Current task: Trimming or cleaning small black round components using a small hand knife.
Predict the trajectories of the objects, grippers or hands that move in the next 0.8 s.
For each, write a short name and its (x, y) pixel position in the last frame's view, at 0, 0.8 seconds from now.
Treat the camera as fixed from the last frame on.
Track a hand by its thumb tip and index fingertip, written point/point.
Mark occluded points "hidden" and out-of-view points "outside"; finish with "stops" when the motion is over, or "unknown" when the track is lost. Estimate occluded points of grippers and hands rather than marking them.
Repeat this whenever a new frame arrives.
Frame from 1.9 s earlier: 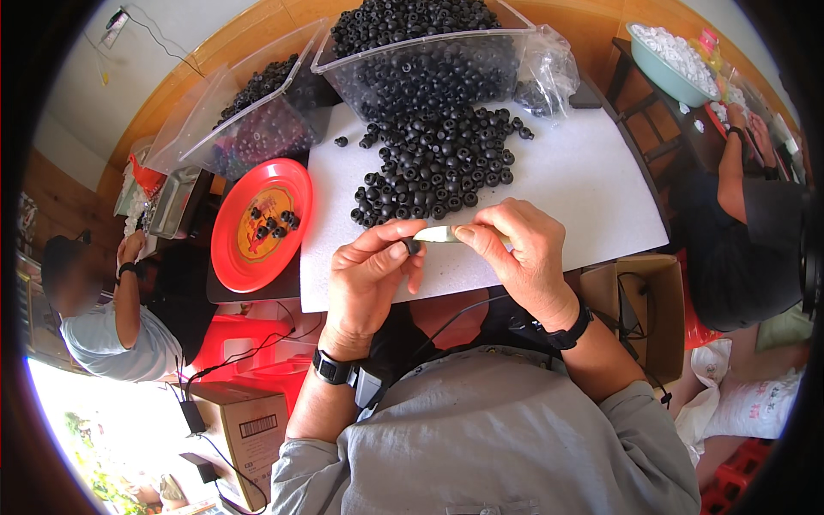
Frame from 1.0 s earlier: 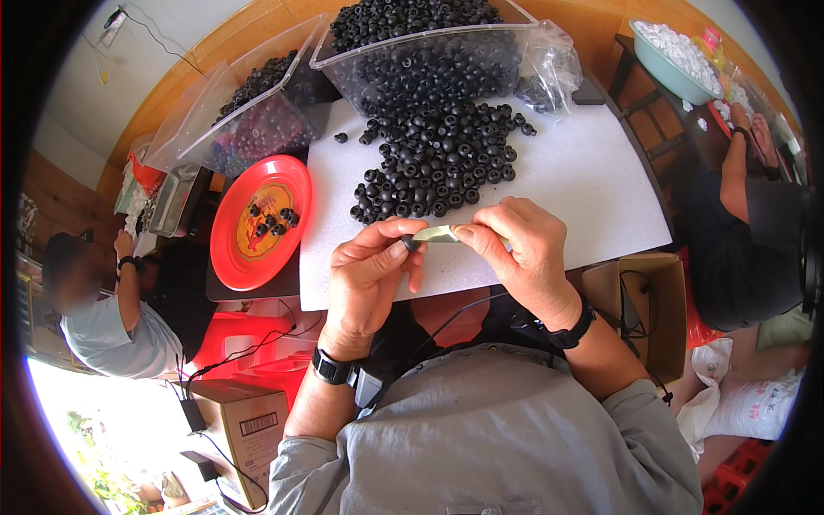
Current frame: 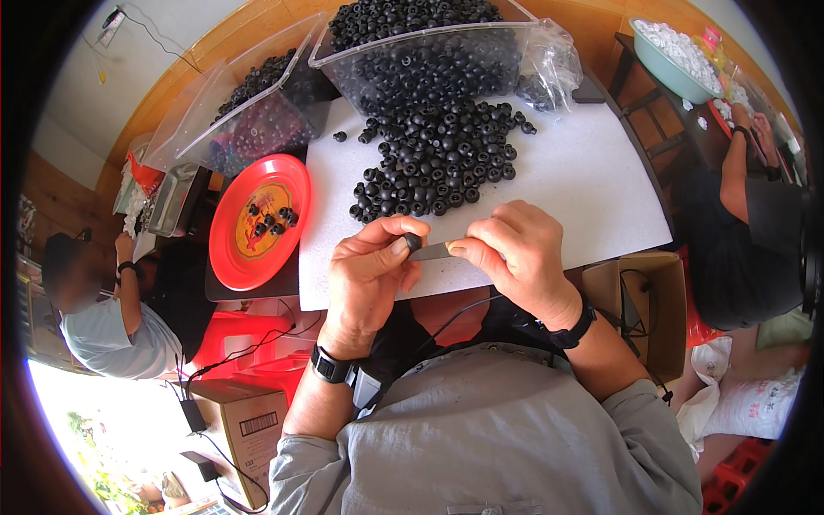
small knife with pale green handle: (449, 248) (471, 237)
left hand: (401, 239)/(418, 223) (271, 211)/(269, 203)
right hand: (456, 242)/(482, 240) (471, 233)/(494, 230)

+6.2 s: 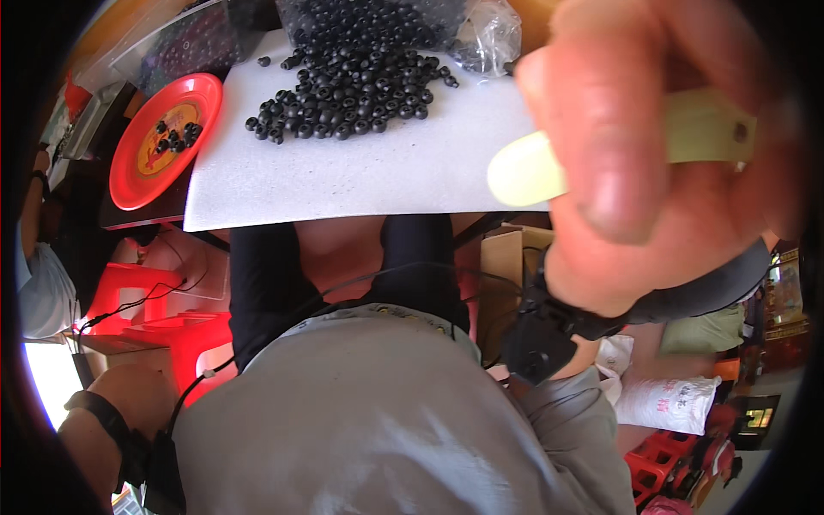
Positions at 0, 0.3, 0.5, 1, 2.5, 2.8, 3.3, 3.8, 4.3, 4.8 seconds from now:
small knife with pale green handle: (702, 129) (708, 105) (480, 71) (324, 100) (333, 114) (357, 106) (354, 116) (349, 112) (303, 123) (314, 74)
small black round component: hidden hidden hidden hidden hidden hidden hidden (207, 120) (218, 110) (230, 99)
right hand: (626, 28)/(478, 24) (682, 30)/outside (446, 43)/(442, 54) (312, 111)/(337, 104) (323, 121)/(344, 111) (353, 114)/(376, 105) (382, 127)/(360, 108) (374, 123)/(351, 105) (323, 123)/(306, 115) (318, 80)/(325, 73)

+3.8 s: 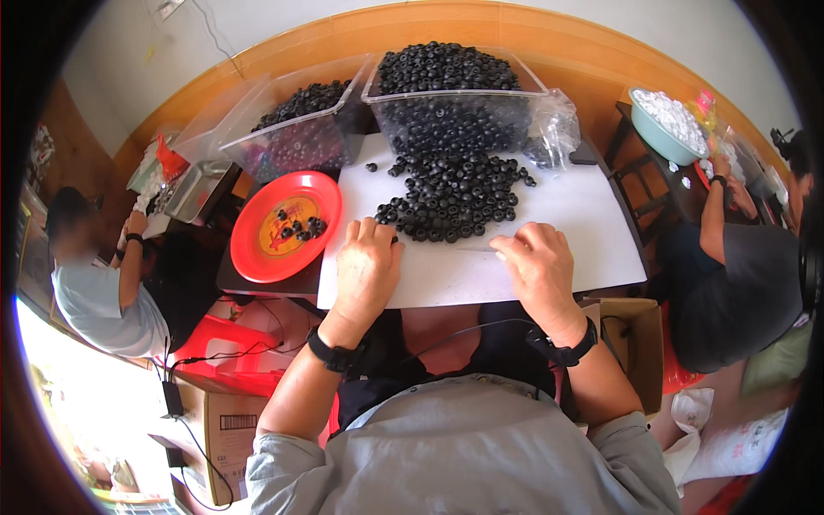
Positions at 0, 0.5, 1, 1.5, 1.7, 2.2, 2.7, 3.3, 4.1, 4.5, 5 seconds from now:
small knife with pale green handle: (494, 250) (467, 254) (472, 224) (465, 221) (460, 229) (470, 224) (464, 245) (475, 225) (477, 229) (464, 247) (476, 255)
small black round component: (394, 239) (405, 236) (417, 232) (428, 230) (434, 230) (444, 225) (450, 227) (448, 228) (450, 234) (446, 235) hidden
left hand: (395, 246)/(391, 239) (388, 248)/(388, 239) (410, 233)/(420, 219) (420, 230)/(434, 216) (427, 229)/(439, 216) (440, 226)/(454, 212) (443, 226)/(456, 215) (443, 225)/(458, 215) (444, 232)/(459, 221) (439, 233)/(454, 223) (319, 219)/(325, 204)
right hand: (508, 256)/(496, 247) (477, 253)/(470, 250) (474, 228)/(478, 224) (457, 227)/(475, 229) (458, 227)/(476, 233) (471, 219)/(489, 229) (469, 237)/(490, 240) (475, 222)/(492, 229) (477, 225)/(494, 230) (465, 245)/(486, 246) (473, 255)/(497, 251)

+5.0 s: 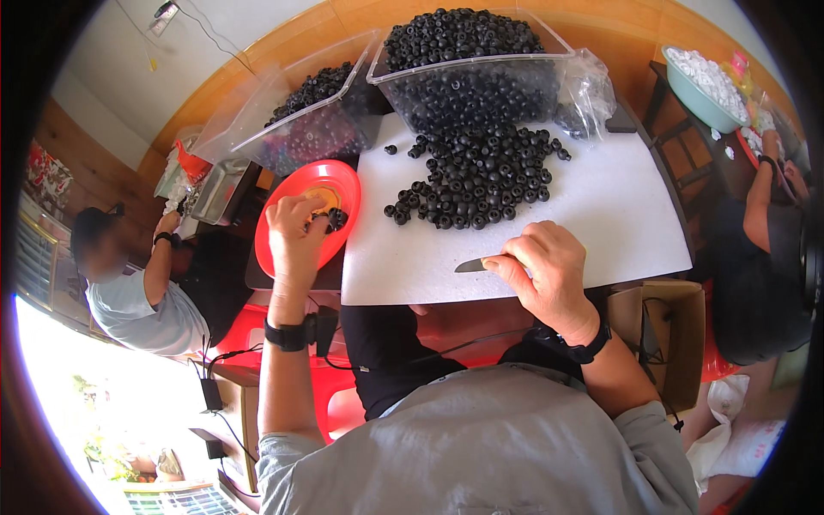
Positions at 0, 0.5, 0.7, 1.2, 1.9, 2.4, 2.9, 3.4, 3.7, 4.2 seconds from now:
small knife with pale green handle: (489, 263) (489, 263) (489, 261) (492, 267) (503, 237) (501, 234) (489, 258) (499, 237) stops
small black round component: (390, 211) (386, 218) (387, 217) (388, 212) (460, 240) (463, 240) (467, 241) (462, 243) stops
left hand: (318, 221)/(323, 204) (383, 223)/(390, 211) (384, 224)/(388, 214) (385, 217)/(387, 209) (453, 242)/(472, 228) (457, 241)/(475, 223) (461, 238)/(478, 227) (455, 245)/(471, 226) stops
right hand: (487, 263)/(514, 258) (486, 262)/(513, 259) (487, 260)/(514, 257) (491, 267)/(516, 263) (505, 232)/(524, 245) (502, 229)/(521, 238) (491, 253)/(515, 255) (499, 232)/(520, 239) stops

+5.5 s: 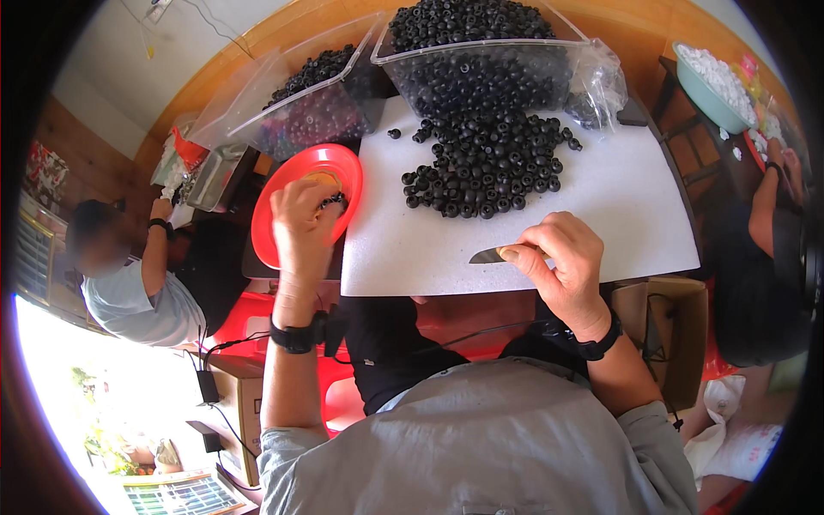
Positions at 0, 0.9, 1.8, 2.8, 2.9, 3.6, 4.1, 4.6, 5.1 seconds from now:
small knife with pale green handle: (505, 254) (510, 254) (518, 237) (501, 224) (502, 224) (507, 223) (489, 233) (515, 236) (515, 244)
small black round component: (412, 201) (415, 206) (440, 237) (467, 230) (468, 231) (468, 230) (457, 237) hidden hidden
left hand: (326, 203)/(329, 187) (412, 214)/(411, 206) (435, 239)/(446, 225) (459, 231)/(476, 210) (460, 231)/(476, 210) (462, 233)/(478, 214) (451, 235)/(466, 217) (345, 194)/(349, 172) (425, 200)/(430, 162)
right hand: (503, 249)/(529, 250) (509, 253)/(535, 252) (531, 246)/(525, 242) (498, 225)/(521, 233) (498, 225)/(521, 233) (502, 227)/(528, 236) (486, 238)/(515, 243) (515, 239)/(542, 239) (511, 248)/(540, 247)

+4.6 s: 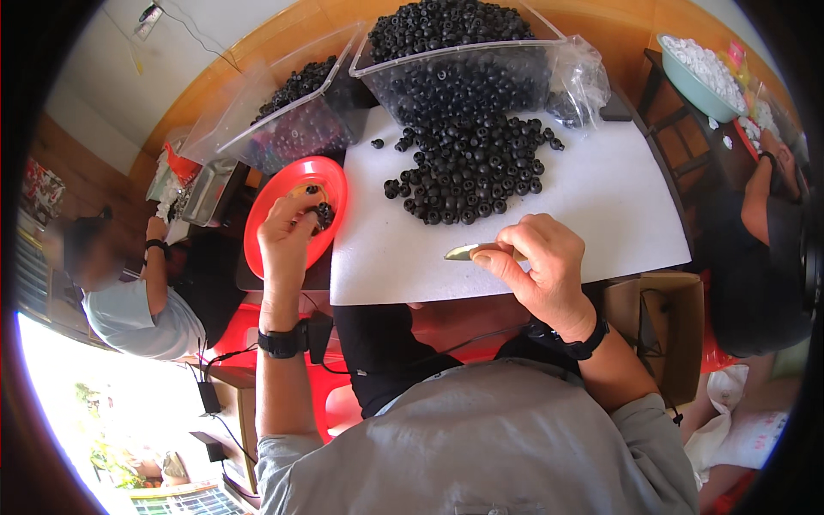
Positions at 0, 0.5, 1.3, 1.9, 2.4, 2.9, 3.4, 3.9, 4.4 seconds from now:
small knife with pale green handle: (480, 250) (479, 258) (477, 262) (476, 267) (475, 274) (471, 257) (472, 248) stops
small black round component: hidden hidden (398, 237) (394, 244) (398, 254) (439, 266) (436, 259) stops
left hand: (320, 215)/(322, 194) (398, 216)/(400, 178) (393, 246)/(394, 231) (389, 251)/(388, 240) (394, 263)/(394, 248) (429, 268)/(439, 251) (426, 256)/(442, 235) (430, 259)/(446, 240) (431, 255)/(447, 240)
right hand: (480, 253)/(508, 252) (476, 262)/(506, 260) (475, 266)/(504, 263) (475, 271)/(503, 266) (473, 274)/(501, 274) (467, 257)/(492, 260) (470, 248)/(493, 250) (472, 252)/(498, 254) (472, 257)/(497, 256)

